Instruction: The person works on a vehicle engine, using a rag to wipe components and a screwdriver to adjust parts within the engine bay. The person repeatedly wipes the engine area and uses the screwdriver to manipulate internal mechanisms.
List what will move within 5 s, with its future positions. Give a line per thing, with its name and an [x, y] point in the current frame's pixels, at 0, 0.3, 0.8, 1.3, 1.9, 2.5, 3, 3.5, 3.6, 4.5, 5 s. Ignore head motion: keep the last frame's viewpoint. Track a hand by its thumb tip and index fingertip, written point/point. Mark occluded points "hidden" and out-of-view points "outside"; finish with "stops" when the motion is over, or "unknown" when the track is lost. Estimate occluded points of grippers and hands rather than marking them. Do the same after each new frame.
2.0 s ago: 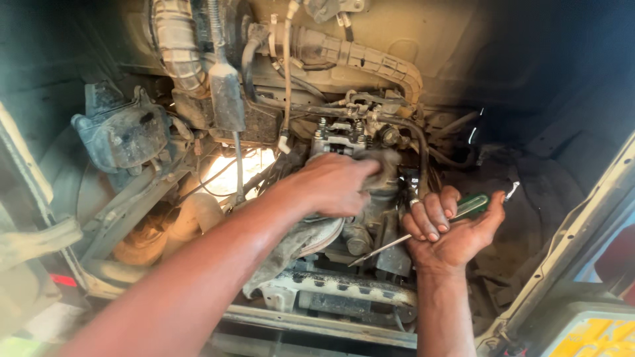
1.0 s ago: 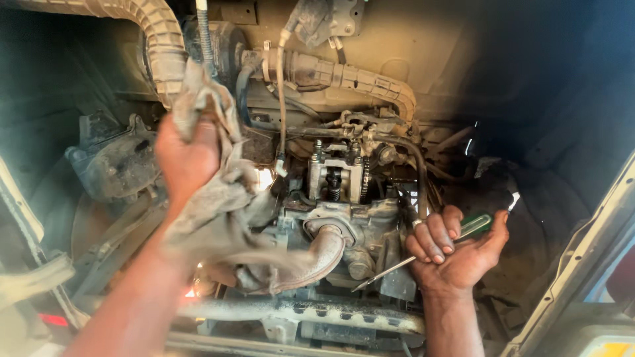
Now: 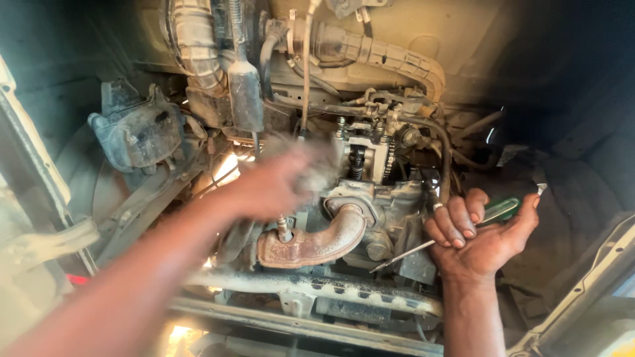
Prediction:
dirty beige rag: [310, 178] [295, 180] [253, 234] [251, 228] [251, 237] [282, 174] [288, 170] [255, 161] [256, 178] [303, 220] [286, 208]
green-handled screwdriver: [451, 235] [450, 237] [448, 239] [458, 207] [373, 132] [481, 164] [341, 136] [363, 152] [393, 149] [327, 124] hidden
left hand: [302, 173]/[317, 143] [296, 172]/[307, 157] [305, 199]/[325, 169] [243, 180]/[235, 174] [260, 182]/[240, 170] [279, 143]/[267, 146] [278, 146]/[279, 142] [163, 69]/[197, 63] [167, 71]/[183, 74] [290, 144]/[295, 140] [288, 138]/[291, 138]
right hand: [544, 197]/[480, 221] [544, 198]/[478, 223] [543, 200]/[478, 224] [569, 171]/[483, 192] [457, 95]/[393, 130] [624, 148]/[517, 181] [446, 88]/[366, 140] [328, 134]/[339, 128] [348, 134]/[353, 123] [368, 69]/[348, 125] [310, 194]/[322, 189]

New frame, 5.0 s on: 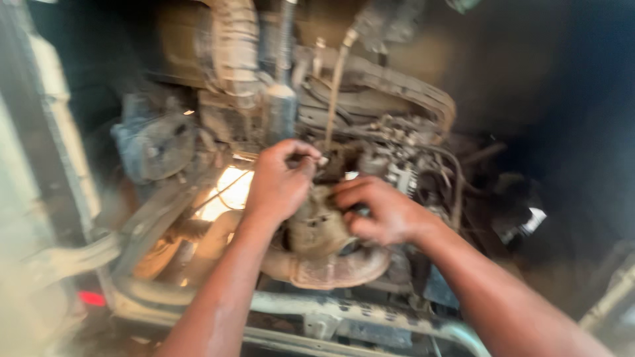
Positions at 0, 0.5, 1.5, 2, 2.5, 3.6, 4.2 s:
dirty beige rag: [319, 220] [321, 218] [318, 216] [324, 202] [320, 214] [321, 207] [322, 237]
left hand: [318, 152]/[319, 152] [315, 160]/[320, 155] [285, 151]/[293, 153] [292, 161]/[299, 161] [293, 152]/[302, 156] [297, 159]/[304, 162] [306, 159]/[310, 163]
right hand: [346, 208]/[354, 204] [343, 152]/[346, 164] [350, 149]/[356, 169] [376, 115]/[376, 144] [331, 168]/[336, 172] [327, 155]/[324, 160] [324, 173]/[323, 174]

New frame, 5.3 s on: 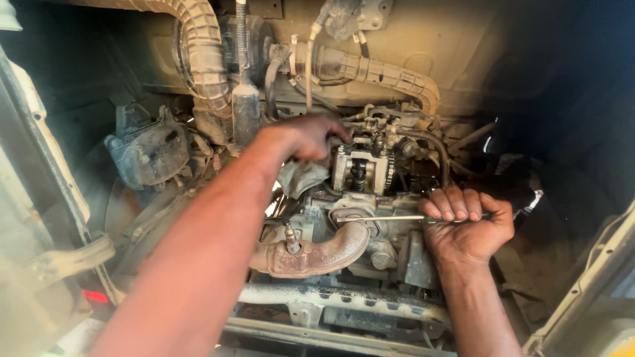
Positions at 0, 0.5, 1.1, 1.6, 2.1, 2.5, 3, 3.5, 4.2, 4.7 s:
dirty beige rag: [303, 174] [289, 21] [251, 194] [510, 211] [444, 194] [464, 178] [443, 200] [444, 192] [443, 209] [449, 219]
green-handled screwdriver: [437, 218] [430, 220] [436, 244] [568, 163] [552, 162] [542, 161] hidden hidden [418, 155] [409, 170]
left hand: [320, 163]/[345, 142] [274, 23]/outside [237, 158]/[255, 143] [306, 191]/[311, 182] [303, 193]/[303, 188] [301, 194]/[302, 191] [299, 196]/[302, 193] [299, 197]/[304, 195] stops
right hand: [490, 198]/[479, 219] [486, 202]/[478, 225] [415, 197]/[412, 209] [515, 152]/[535, 154] [455, 179]/[463, 172] [469, 131]/[483, 130] [411, 172]/[406, 158] [412, 164]/[418, 155] [425, 170]/[413, 164] [402, 182]/[395, 170]

